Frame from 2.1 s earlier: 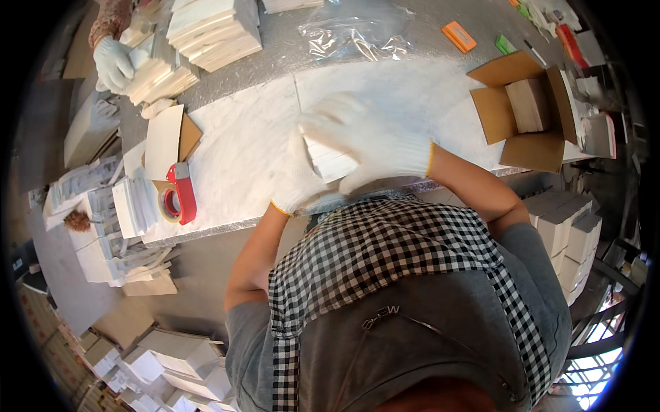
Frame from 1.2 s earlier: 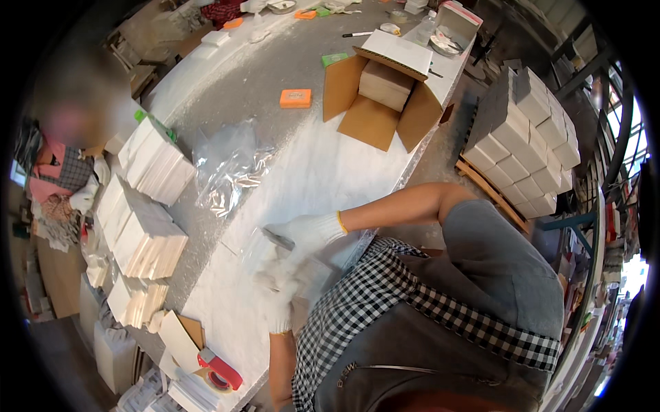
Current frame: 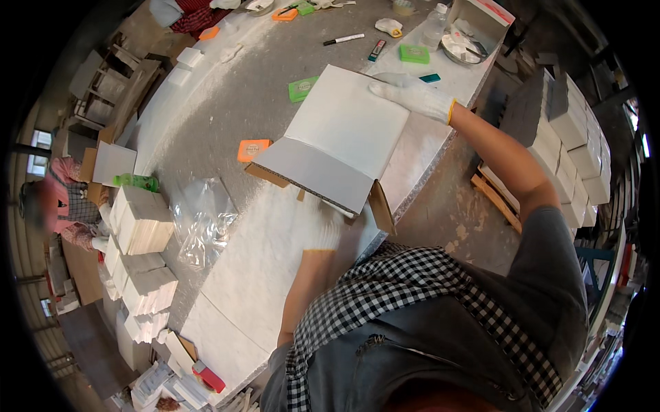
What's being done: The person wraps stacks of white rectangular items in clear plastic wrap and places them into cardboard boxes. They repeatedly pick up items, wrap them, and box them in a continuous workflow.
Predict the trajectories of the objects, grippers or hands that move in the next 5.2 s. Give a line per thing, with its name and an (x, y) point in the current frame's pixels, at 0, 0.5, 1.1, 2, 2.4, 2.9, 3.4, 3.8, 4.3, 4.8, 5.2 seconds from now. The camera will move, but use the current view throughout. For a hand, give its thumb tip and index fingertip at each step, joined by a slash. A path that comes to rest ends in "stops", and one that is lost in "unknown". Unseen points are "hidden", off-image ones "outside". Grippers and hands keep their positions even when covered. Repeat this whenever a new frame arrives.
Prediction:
open white cardboard box: (335, 142) (333, 143) (333, 143) (340, 148) (289, 195) (283, 204) (322, 159) (319, 165) (319, 157) (322, 150) (318, 138)
left hand: (324, 184)/(318, 172) (358, 167)/(350, 161) (354, 154)/(353, 144) (338, 151)/(346, 147) (301, 193)/(310, 187) (300, 222)/(297, 219) (347, 190)/(321, 193) (353, 230)/(322, 211) (336, 225)/(329, 216) (306, 232)/(303, 207) (358, 208)/(342, 200)
right hand: (369, 89)/(371, 82) (369, 90)/(369, 81) (369, 88)/(370, 78) (381, 89)/(370, 100) (340, 135)/(329, 145) (313, 141)/(304, 147) (381, 83)/(368, 85) (382, 174)/(348, 140) (373, 181)/(363, 170) (380, 159)/(369, 155) (376, 132)/(361, 134)

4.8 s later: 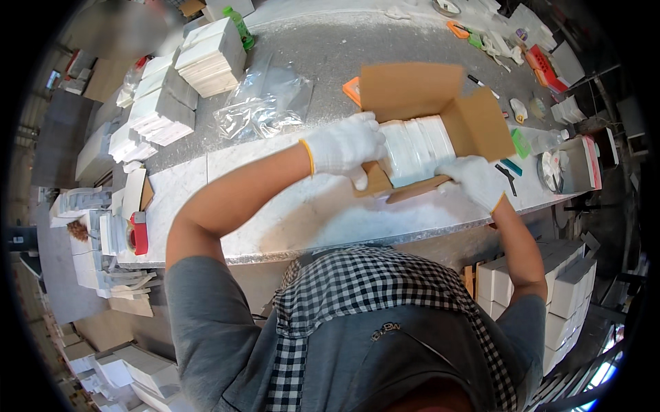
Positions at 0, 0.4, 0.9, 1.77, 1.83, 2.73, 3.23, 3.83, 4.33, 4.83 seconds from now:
open white cardboard box: (423, 139) (430, 129) (434, 140) (438, 137) (440, 138) (427, 137) stops
white-faced cardboard divider sheet: (133, 193) (133, 193) (133, 193) (137, 189) (137, 183) (94, 174) (163, 189) (436, 110) (427, 129) (424, 132)
left hand: (360, 183)/(376, 163) (409, 203)/(402, 186) (240, 127)/(231, 123) (147, 191)/(144, 190) (146, 189)/(143, 192) (102, 190)/(95, 186) (150, 179)/(151, 165) (211, 200)/(208, 182) (219, 212)/(221, 198) (232, 222)/(236, 209)
right hand: (450, 185)/(446, 174) (467, 165)/(457, 156) (420, 184)/(427, 164) (400, 81)/(418, 105) (397, 81)/(414, 102) (401, 78)/(424, 65) (197, 205)/(190, 186) (445, 142)/(451, 131) (442, 157)/(442, 150) (417, 167)/(421, 152)

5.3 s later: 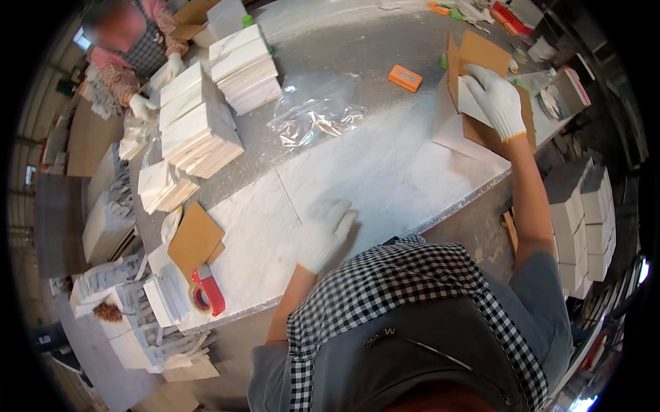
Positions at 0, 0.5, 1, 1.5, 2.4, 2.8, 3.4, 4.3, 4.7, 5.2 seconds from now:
long clear plastic wrap strip: hidden (315, 108) (318, 99) (316, 150) (308, 133) (277, 135) (261, 227) (230, 236) (302, 239) (333, 225)
left hand: (353, 216)/(348, 205) (338, 222)/(335, 214) (324, 188)/(325, 184) (315, 161)/(325, 157) (265, 242)/(263, 241) (225, 260)/(233, 264) (248, 252)/(255, 256) (140, 247)/(136, 249) (227, 151)/(227, 153) (309, 145)/(308, 145)
right hand: (464, 87)/(464, 76) (340, 93)/(349, 78) (337, 72)/(337, 70) (331, 179)/(332, 160) (374, 61)/(369, 59) (371, 29)/(373, 25) (296, 243)/(269, 212) (317, 194)/(320, 185) (381, 285)/(384, 278) (381, 299)/(380, 296)

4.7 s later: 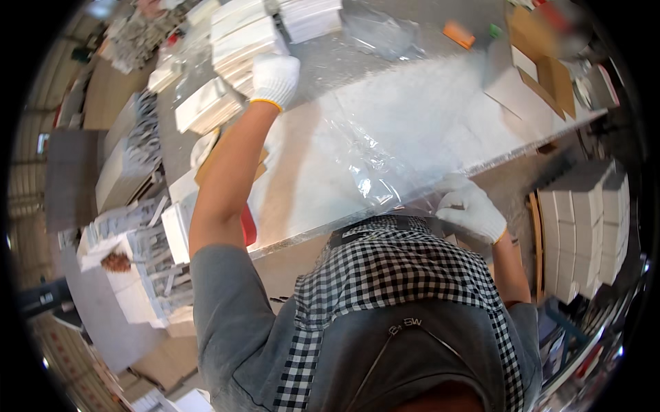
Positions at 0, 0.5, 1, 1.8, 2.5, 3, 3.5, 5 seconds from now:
long clear plastic wrap strip: (363, 160) (387, 158) (382, 154) (376, 146) (369, 129) (371, 130) (369, 131) (375, 159)
white rectangular marble tile: (243, 42) (243, 42) (243, 42) (243, 42) (243, 42) (243, 42) (247, 38) (368, 128)
left hand: (285, 68)/(283, 71) (366, 79)/(365, 80) (391, 119)/(379, 102) (396, 136)/(386, 116) (397, 167)/(388, 139) (404, 179)/(402, 151) (258, 65)/(243, 30) (372, 149)/(349, 116)
right hand: (443, 216)/(445, 209) (428, 242)/(427, 240) (415, 213)/(417, 210) (363, 90)/(363, 73) (366, 77)/(360, 70) stops

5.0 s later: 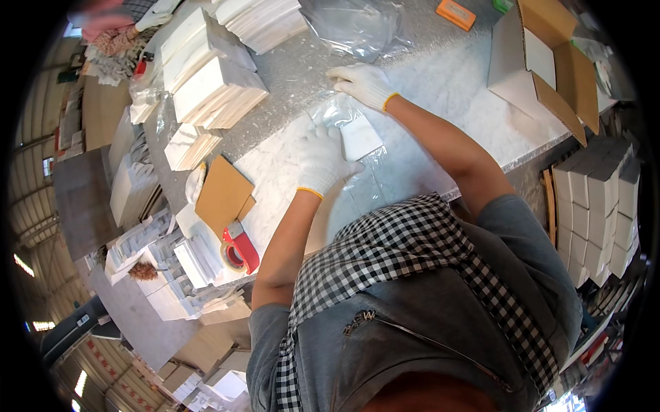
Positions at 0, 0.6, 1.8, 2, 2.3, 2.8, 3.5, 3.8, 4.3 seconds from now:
long clear plastic wrap strip: (361, 175) (364, 174) (361, 182) (363, 182) (369, 184) (369, 174) (372, 167) (372, 175) (356, 174)
white rectangular marble tile: (198, 89) (198, 89) (201, 86) (208, 97) (340, 145) (348, 132) (349, 125) (344, 129) (344, 129)
left hand: (356, 167)/(329, 130) (326, 152)/(301, 116) (227, 105)/(200, 79) (241, 106)/(224, 82) (346, 171)/(336, 131) (343, 158)/(331, 121) (344, 151)/(343, 119) (347, 149)/(347, 127) (286, 155)/(264, 141)
right hand: (338, 85)/(331, 74) (371, 135)/(359, 130) (378, 150)/(367, 147) (378, 151)/(367, 148) (376, 153)/(370, 148) (388, 196)/(386, 187) (393, 201)/(382, 191) (370, 128)/(356, 108) (374, 159)/(361, 141)

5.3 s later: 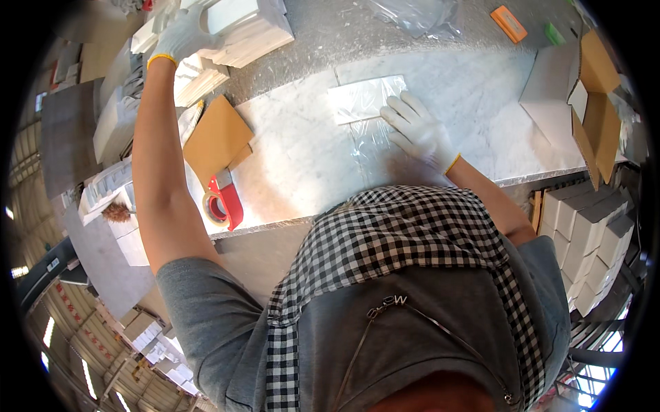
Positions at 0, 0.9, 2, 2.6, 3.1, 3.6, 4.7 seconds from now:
long clear plastic wrap strip: (375, 144) (375, 144) (375, 144) (389, 159) (390, 194) (344, 59) (357, 68)
white rectangular marble tile: (227, 14) (376, 84) (378, 104) stops
left hand: (219, 41)/(205, 8) (366, 111)/(340, 70) (326, 128)/(315, 98) (359, 147)/(370, 138) (359, 143)/(365, 128) (340, 74)/(334, 68) (336, 83)/(335, 92)
right hand: (397, 134)/(385, 111) (398, 140)/(391, 118) (393, 217)/(388, 207) (406, 193)/(398, 189) (412, 200)/(402, 199) outside/(344, 8) (379, 73)/(386, 75)

